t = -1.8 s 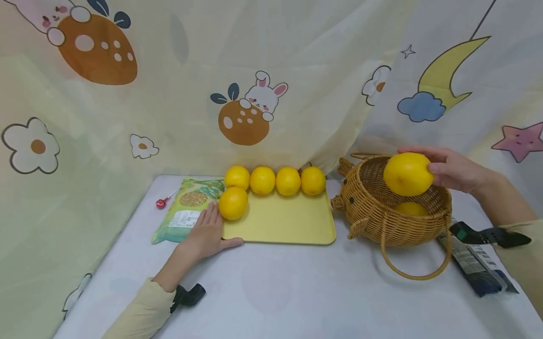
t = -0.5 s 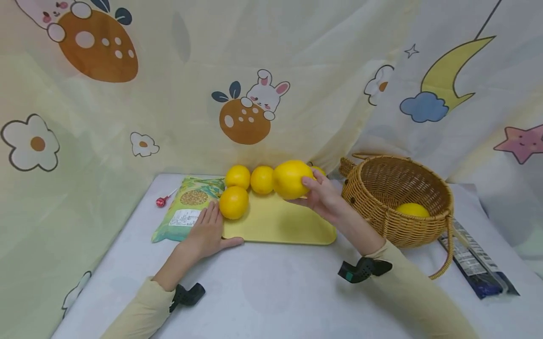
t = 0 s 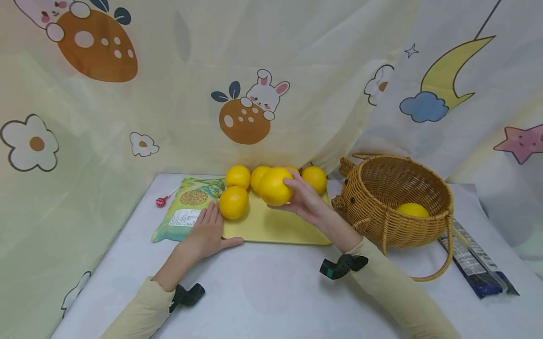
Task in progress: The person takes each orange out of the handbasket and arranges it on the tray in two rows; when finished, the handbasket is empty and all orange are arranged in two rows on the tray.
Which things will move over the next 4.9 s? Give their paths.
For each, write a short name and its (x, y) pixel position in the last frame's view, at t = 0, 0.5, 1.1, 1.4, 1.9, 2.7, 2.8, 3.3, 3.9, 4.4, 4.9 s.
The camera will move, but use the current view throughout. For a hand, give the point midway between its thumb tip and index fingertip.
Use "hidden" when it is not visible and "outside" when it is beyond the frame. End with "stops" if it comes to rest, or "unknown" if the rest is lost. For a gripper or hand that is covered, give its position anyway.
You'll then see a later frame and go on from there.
yellow orange: (277, 186) (268, 192) (261, 202) stops
right hand: (283, 174) (266, 185) (256, 200) (256, 200) (264, 198) (377, 251) (382, 253) (397, 258) (404, 263) (402, 259) (396, 256)

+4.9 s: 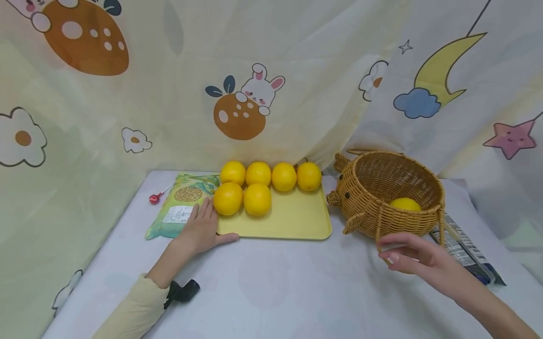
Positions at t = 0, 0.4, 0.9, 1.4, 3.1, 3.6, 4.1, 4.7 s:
yellow orange: (405, 205) (405, 205) (405, 205) (405, 205) hidden hidden (406, 201) (390, 164)
right hand: (390, 250) (402, 228) (399, 185) (381, 197) unknown

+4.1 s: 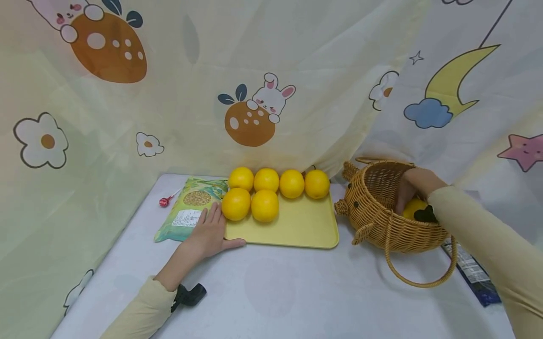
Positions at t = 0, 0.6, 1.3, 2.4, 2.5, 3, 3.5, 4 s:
yellow orange: (416, 211) (399, 173) (354, 176) (328, 210) (326, 211) (315, 209) (298, 201) hidden
right hand: (404, 211) (393, 167) (352, 161) (322, 197) (320, 195) (310, 190) (294, 189) unknown

